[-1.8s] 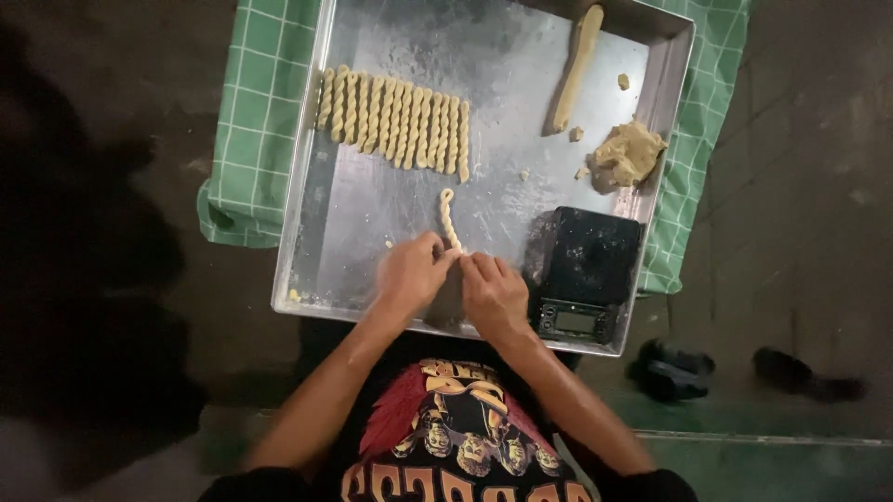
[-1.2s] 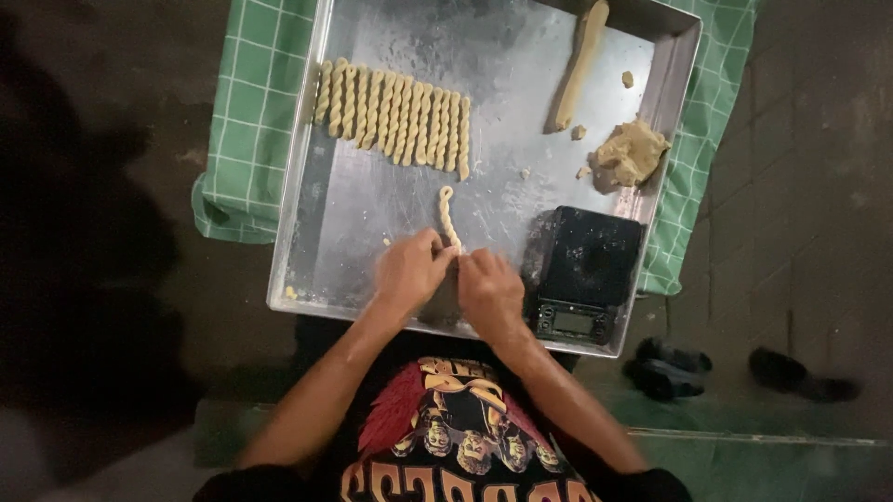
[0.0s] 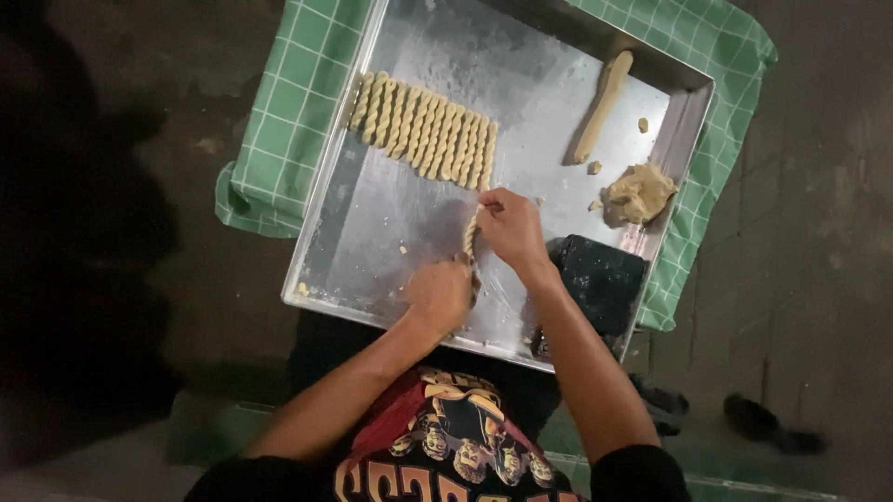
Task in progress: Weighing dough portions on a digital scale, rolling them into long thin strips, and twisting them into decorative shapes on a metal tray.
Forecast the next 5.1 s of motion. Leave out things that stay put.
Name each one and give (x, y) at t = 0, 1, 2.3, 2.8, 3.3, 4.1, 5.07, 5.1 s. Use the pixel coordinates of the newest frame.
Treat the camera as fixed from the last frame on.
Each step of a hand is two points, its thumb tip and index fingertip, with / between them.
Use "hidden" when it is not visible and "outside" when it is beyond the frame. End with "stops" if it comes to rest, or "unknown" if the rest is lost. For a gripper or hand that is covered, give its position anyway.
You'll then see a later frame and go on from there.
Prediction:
twisted dough strip: (470, 234) (473, 236) (473, 240) (414, 209) (340, 162) (338, 174) stops
left hand: (467, 275)/(458, 277) (451, 278)/(445, 272) (451, 272)/(443, 273) (396, 246)/(384, 247) (317, 204)/(314, 209) (324, 214)/(314, 213) (339, 204)/(301, 193) (339, 203)/(301, 193)
right hand: (479, 210)/(480, 202) (486, 217)/(489, 212) (493, 223)/(489, 212) (429, 195)/(429, 185) (355, 136)/(353, 130) (341, 179)/(352, 174) (590, 183)/(599, 175) (590, 177)/(599, 169)

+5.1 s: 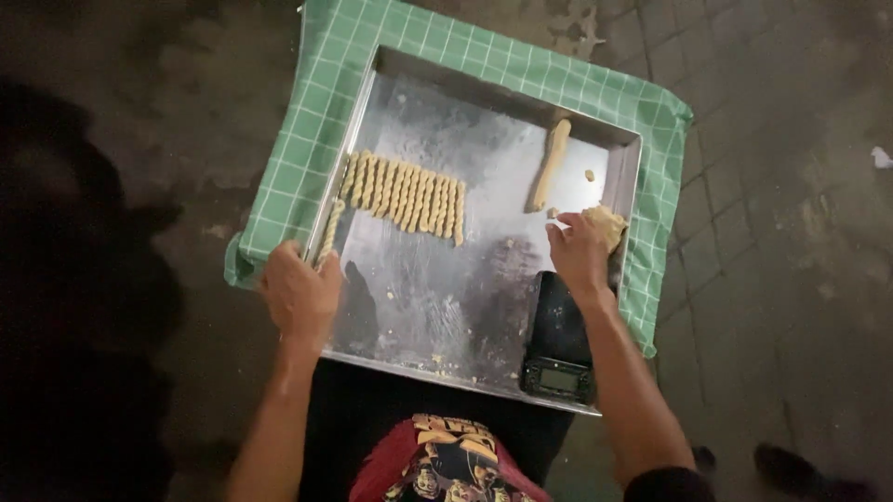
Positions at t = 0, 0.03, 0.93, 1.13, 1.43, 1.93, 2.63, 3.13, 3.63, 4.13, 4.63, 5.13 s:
small dough portion: hidden hidden hidden hidden (549, 203) (556, 241) (568, 303) (531, 314) (465, 318) (473, 341) stops
left hand: (329, 255)/(296, 248) (329, 255)/(296, 248) (423, 246)/(410, 231) (468, 250)/(463, 234) (464, 254)/(457, 242) (461, 254)/(455, 240) (452, 314)/(447, 304) (482, 343)/(477, 322) (467, 318)/(465, 339) (474, 327)/(476, 341) (477, 340)/(477, 312) (466, 326)/(479, 336)
right hand: (548, 225)/(555, 218) (548, 220)/(554, 213) (552, 204)/(554, 195) (549, 205)/(548, 201) (545, 208)/(547, 201) (548, 227)/(539, 200) (590, 328)/(602, 310) (537, 324)/(538, 318) (474, 337)/(465, 317) (473, 344)/(470, 343) (475, 341)/(473, 337) (477, 349)/(476, 350)

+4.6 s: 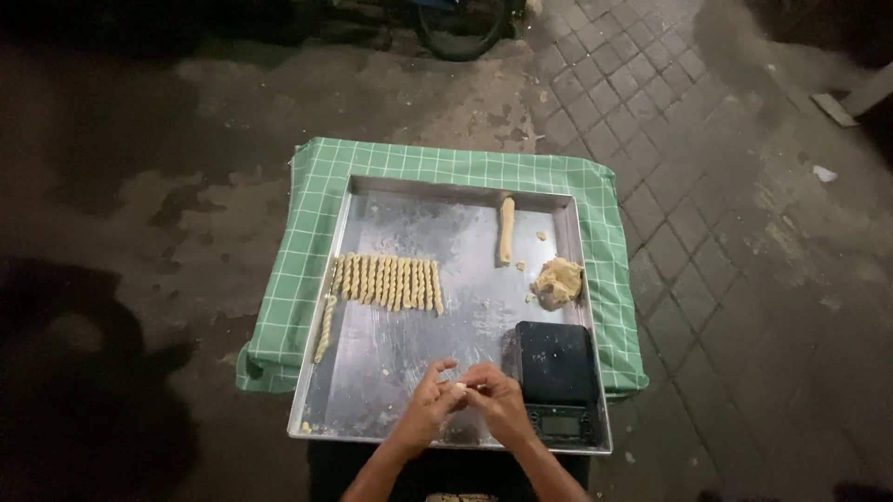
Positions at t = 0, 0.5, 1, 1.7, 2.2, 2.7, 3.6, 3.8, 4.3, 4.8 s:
small dough portion: (459, 388) (457, 383) (459, 391) (469, 396) (462, 403) (462, 398) (461, 400) (456, 391) (466, 410) (458, 392)
left hand: (463, 388)/(461, 364) (453, 379)/(466, 386) (457, 392)/(467, 380) (466, 386)/(481, 401) (462, 387)/(474, 398) (468, 400)/(489, 395) (468, 396)/(495, 405) (459, 388)/(488, 401) (477, 423)/(478, 440) (464, 396)/(491, 404)
right hand: (461, 389)/(459, 386) (460, 391)/(460, 393) (462, 388)/(461, 386) (468, 392)/(464, 385) (463, 396)/(463, 389) (463, 396)/(458, 388) (465, 397)/(458, 391) (464, 401)/(460, 376) (465, 422)/(457, 385) (475, 406)/(465, 386)

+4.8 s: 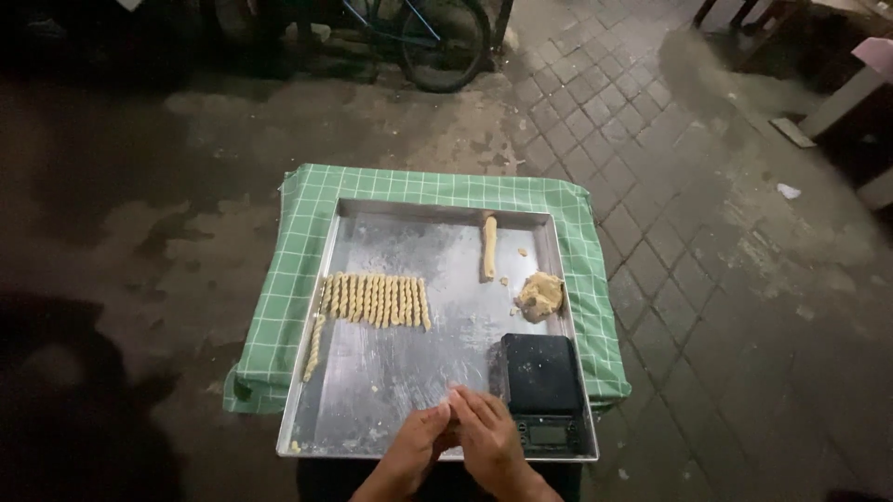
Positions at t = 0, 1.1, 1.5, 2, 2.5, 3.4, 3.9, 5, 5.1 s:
small dough portion: (446, 402) (457, 411) (452, 414) (450, 404) (452, 400) (453, 397) (460, 417) (457, 406) (453, 401)
left hand: (452, 405)/(480, 412) (457, 403)/(475, 423) (454, 408)/(479, 408) (453, 398)/(473, 412) (454, 397)/(477, 413) (453, 395)/(473, 405) (470, 418)/(482, 433) (453, 399)/(477, 413) (451, 396)/(472, 422)
right hand: (464, 414)/(453, 395) (457, 414)/(459, 416) (453, 403)/(447, 402) (455, 406)/(453, 409) (457, 404)/(448, 390) (459, 411)/(455, 382) (462, 421)/(448, 407) (459, 414)/(452, 391) (461, 414)/(456, 399)

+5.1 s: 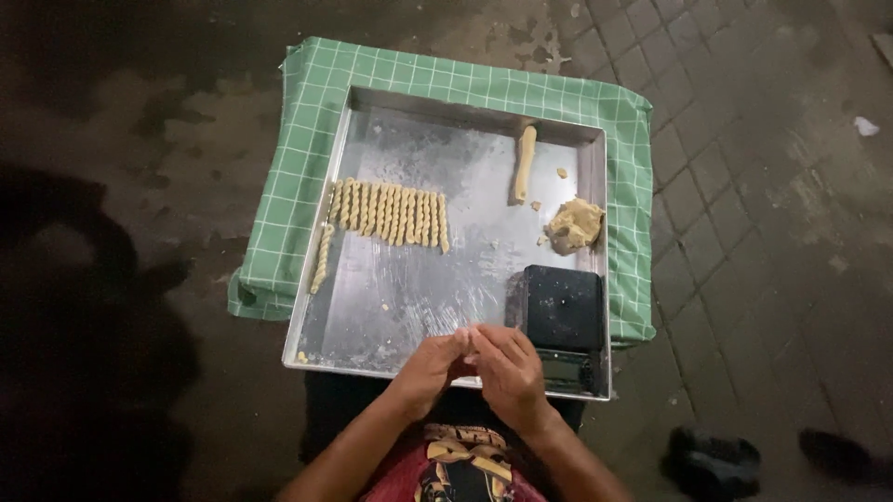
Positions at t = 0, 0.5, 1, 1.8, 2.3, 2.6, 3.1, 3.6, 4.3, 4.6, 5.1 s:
small dough portion: (469, 336) (480, 355) (473, 350) (473, 343) (474, 334) (476, 352) (472, 340) (478, 342) (478, 351) (475, 339) (485, 345)
left hand: (467, 330)/(487, 359) (479, 354)/(504, 366) (474, 338)/(493, 354) (484, 336)/(481, 355) (485, 330)/(488, 356) (497, 358)/(480, 373) (479, 326)/(487, 357) (482, 343)/(496, 332) (479, 347)/(498, 354) (475, 330)/(484, 355) (485, 336)/(496, 329)

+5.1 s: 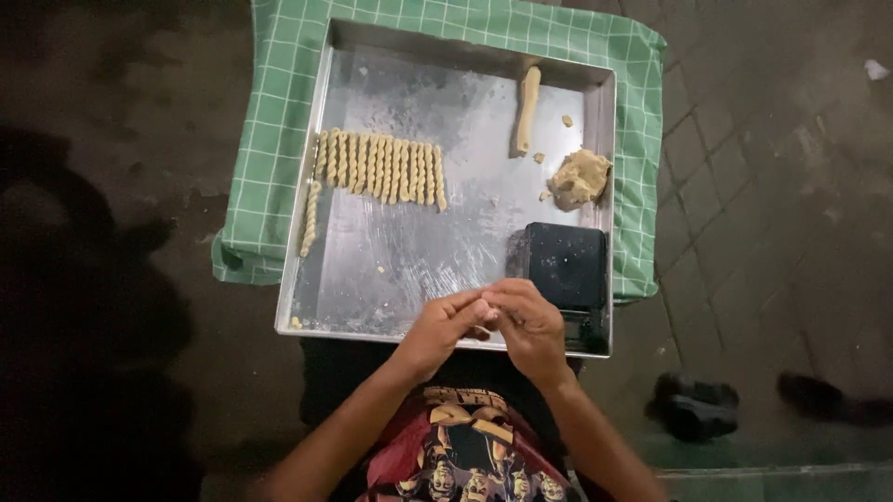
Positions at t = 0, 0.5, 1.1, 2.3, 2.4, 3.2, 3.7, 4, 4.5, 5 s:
small dough portion: (488, 312) (471, 273) (467, 252) (470, 247) (471, 256) hidden hidden hidden hidden hidden
left hand: (489, 303)/(500, 295) (476, 276)/(473, 269) (469, 258)/(464, 241) (440, 247)/(442, 239) (438, 246)/(439, 238) (423, 217)/(432, 173) (475, 236)/(480, 175) (495, 234)/(482, 168) (470, 203)/(459, 148) (495, 245)/(487, 160)
right hand: (485, 310)/(485, 296) (478, 283)/(474, 259) (480, 257)/(474, 245) (470, 267)/(472, 237) (473, 262)/(473, 249) (476, 248)/(462, 199) (519, 212)/(510, 163) (532, 218)/(514, 162) (547, 183)/(524, 130) (536, 195)/(497, 142)

